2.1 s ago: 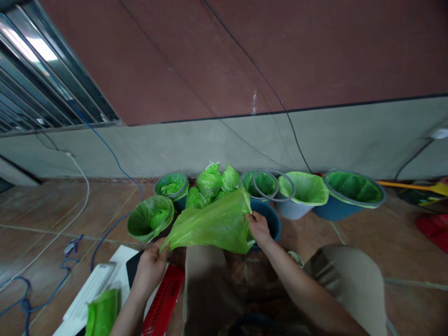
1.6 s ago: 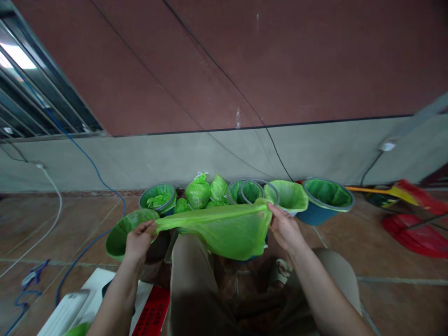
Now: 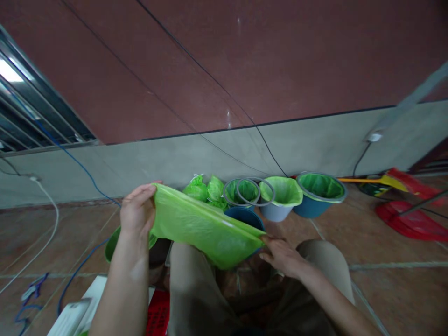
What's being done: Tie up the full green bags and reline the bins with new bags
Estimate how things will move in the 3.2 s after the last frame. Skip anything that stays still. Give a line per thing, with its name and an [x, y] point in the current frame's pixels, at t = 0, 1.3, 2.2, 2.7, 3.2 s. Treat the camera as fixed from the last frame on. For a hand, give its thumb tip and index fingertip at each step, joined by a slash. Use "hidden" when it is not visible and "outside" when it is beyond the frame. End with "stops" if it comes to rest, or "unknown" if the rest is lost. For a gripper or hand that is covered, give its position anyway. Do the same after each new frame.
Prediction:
green plastic bin bag: [206, 229] [209, 245] [210, 276] [206, 278] [206, 253]
left hand: [155, 187]/[154, 189] [123, 214]/[128, 213] [169, 273]/[168, 269] [160, 267]/[157, 260] [146, 250]/[143, 233]
right hand: [262, 254]/[257, 243] [248, 296]/[256, 310] [239, 228]/[241, 230] [242, 230]/[240, 225] [266, 211]/[263, 204]

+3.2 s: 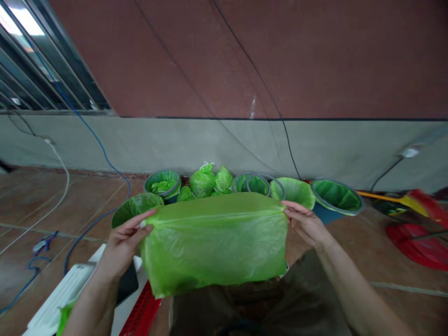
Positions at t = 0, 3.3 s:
green plastic bin bag: [217, 243] [249, 234]
right hand: [285, 211]/[280, 203] [266, 233]/[258, 228]

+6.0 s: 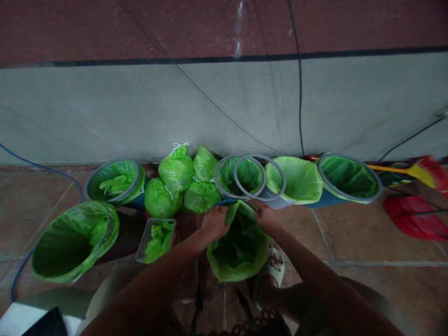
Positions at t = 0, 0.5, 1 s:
left hand: [227, 226]/[225, 211] [215, 216]/[219, 214] [220, 214]/[220, 209]

